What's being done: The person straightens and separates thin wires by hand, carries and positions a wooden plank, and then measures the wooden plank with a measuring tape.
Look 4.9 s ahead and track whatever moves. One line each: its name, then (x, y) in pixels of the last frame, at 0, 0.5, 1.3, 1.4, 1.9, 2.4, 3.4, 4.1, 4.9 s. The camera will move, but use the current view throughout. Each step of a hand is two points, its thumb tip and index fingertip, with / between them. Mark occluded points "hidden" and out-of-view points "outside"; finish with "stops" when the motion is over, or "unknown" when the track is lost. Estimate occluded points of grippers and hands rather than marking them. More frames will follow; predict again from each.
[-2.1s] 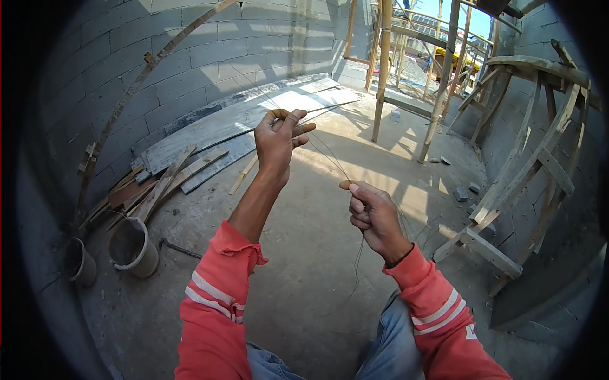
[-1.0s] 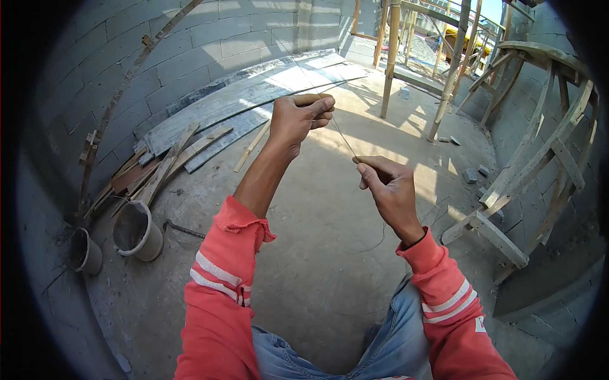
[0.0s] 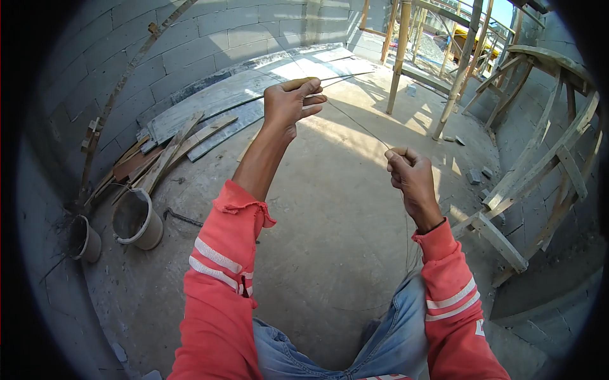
single thin wire strand: (362, 126) (350, 125) (333, 152) (343, 132) (341, 122) (338, 124) (323, 173) (340, 153) (322, 160)
left hand: (320, 78)/(318, 80) (296, 74)/(295, 76) (276, 80)/(277, 83) (270, 78)/(272, 81) (257, 79)/(258, 79) (245, 82)/(246, 82) (250, 81)/(255, 80) (263, 79)/(267, 78) (245, 112)/(232, 99)
right hand: (386, 152)/(387, 160) (383, 157)/(384, 164) (368, 192)/(375, 196) (380, 167)/(382, 173) (386, 160)/(387, 168) (392, 157)/(391, 164) (372, 217)/(376, 217) (392, 204)/(395, 204) (379, 203)/(383, 204)

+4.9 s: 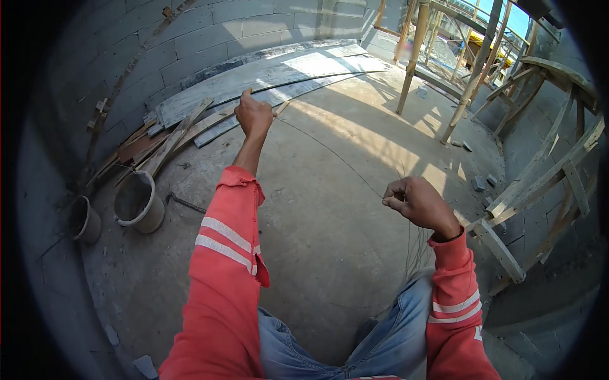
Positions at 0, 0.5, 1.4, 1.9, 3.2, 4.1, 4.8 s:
single thin wire strand: (333, 153) (392, 196) (414, 155) (416, 149) (366, 118) (344, 135) (354, 119)
left hand: (258, 100)/(245, 86) (407, 134)/(402, 133) (410, 170)/(411, 167) (396, 148)/(394, 156) (312, 84)/(309, 71) (300, 85)/(300, 79) (301, 68)/(312, 65)
right hand: (387, 201)/(391, 201) (447, 127)/(439, 122) (420, 126)/(410, 124) (448, 131)/(441, 130) (391, 151)/(387, 150) (375, 161)/(368, 165) (394, 156)/(383, 159)

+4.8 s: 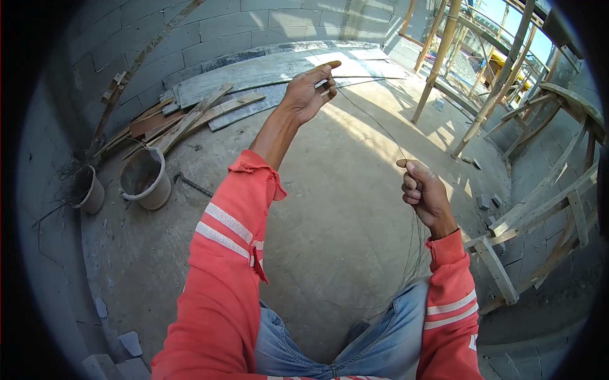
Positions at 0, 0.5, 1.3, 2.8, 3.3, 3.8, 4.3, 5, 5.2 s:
single thin wire strand: (376, 122) (352, 147) (361, 139) (346, 136) (356, 177) (352, 187) (357, 188) (325, 215) (337, 208)
left hand: (330, 65)/(340, 64) (323, 67)/(330, 71) (336, 71)/(342, 76) (234, 72)/(243, 75) (275, 89)/(279, 95) (280, 96)/(284, 103) (277, 100)/(280, 105) (256, 108)/(255, 108) (256, 105)/(261, 106)
right hand: (409, 162)/(398, 163) (386, 180)/(381, 179) (388, 180)/(385, 187) (454, 199)/(448, 210) (438, 257)/(433, 258) (440, 262)/(432, 267) (434, 264)/(430, 275) (384, 277)/(379, 283) (375, 304)/(373, 309)

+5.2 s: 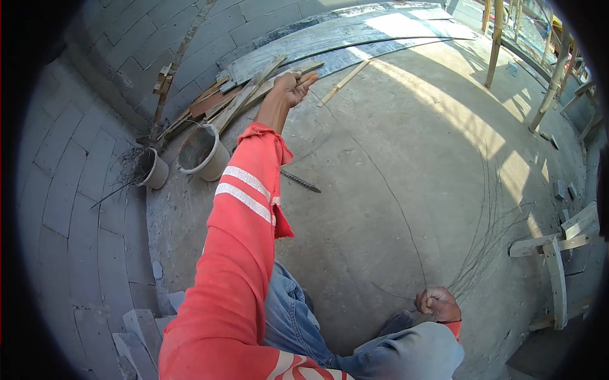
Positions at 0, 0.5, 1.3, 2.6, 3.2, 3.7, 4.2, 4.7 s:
single thin wire strand: (385, 180) (375, 184) (387, 176) (390, 181) (366, 197) (342, 229) (397, 219) (439, 202)
left hand: (295, 71)/(303, 71) (286, 67)/(298, 67) (270, 68)/(284, 63) (269, 54)/(276, 52) (271, 48)/(279, 45) (323, 55)/(335, 59) (379, 90)/(388, 100) (426, 34)/(429, 52)
right hand: (415, 300)/(411, 305) (432, 269)/(432, 273) (445, 289)/(438, 295) (479, 284)/(473, 292) (419, 315)/(416, 324) (413, 304)/(406, 312) (436, 282)/(426, 284) (426, 287)/(417, 283)

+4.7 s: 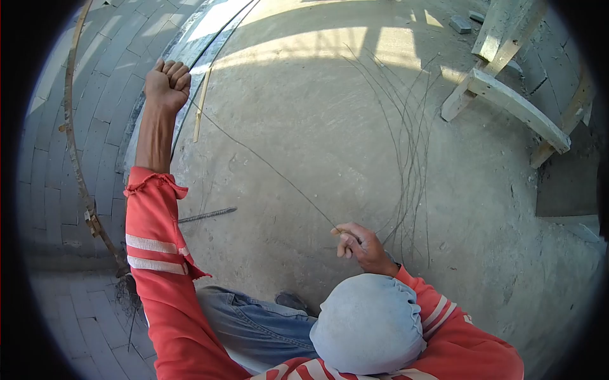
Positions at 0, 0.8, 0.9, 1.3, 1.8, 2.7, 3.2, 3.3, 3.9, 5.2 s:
bundle of thin wires: (207, 190) (207, 190) (207, 190) (197, 198) (143, 130) (170, 129) (199, 80) (206, 75) (212, 75) (209, 67)
left hand: (160, 51)/(166, 65) (205, 224)/(195, 215) (200, 218)/(190, 213) (199, 202)/(198, 202) (94, 100)/(97, 97) (123, 138)/(122, 132) (164, 72)/(175, 66) (172, 67)/(184, 60) (185, 72)/(199, 63) (185, 70)/(199, 64)
right hand: (342, 233)/(334, 234) (429, 218)/(433, 218) (441, 216)/(445, 217) (454, 167)/(463, 169) (132, 191)/(125, 138) (210, 119)/(225, 123) (202, 96)/(210, 99) (204, 91)/(214, 94) (211, 92)/(224, 92) (208, 77)/(215, 85)

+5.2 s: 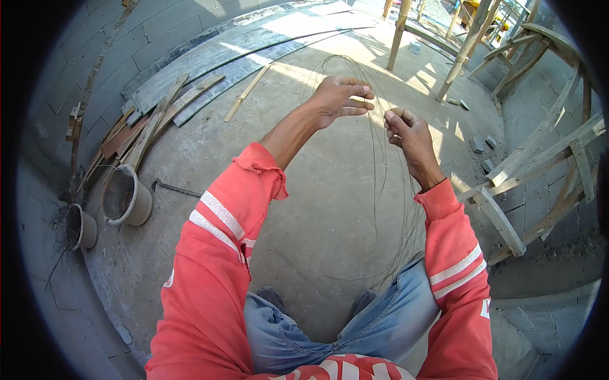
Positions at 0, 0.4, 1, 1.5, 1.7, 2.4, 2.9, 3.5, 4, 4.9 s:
bundle of thin wires: (372, 95) (373, 98) (368, 104) (337, 73) (336, 69) (359, 78) (318, 96) (254, 84) (332, 97) (383, 119)
left hand: (369, 85)/(369, 86) (369, 84)/(369, 85) (356, 76)/(361, 78) (284, 48)/(291, 44) (267, 51)/(276, 47) (332, 55)/(341, 63) (263, 60)/(272, 54) outside (292, 34)/(312, 34) (408, 103)/(400, 103)
right hand: (388, 110)/(385, 118) (386, 114)/(388, 120) (379, 120)/(380, 128) (406, 109)/(407, 117) (402, 111)/(401, 117) (386, 117)/(393, 122) (476, 103)/(470, 103) (374, 103)/(378, 99) (347, 118)/(334, 120) (407, 118)/(406, 123)

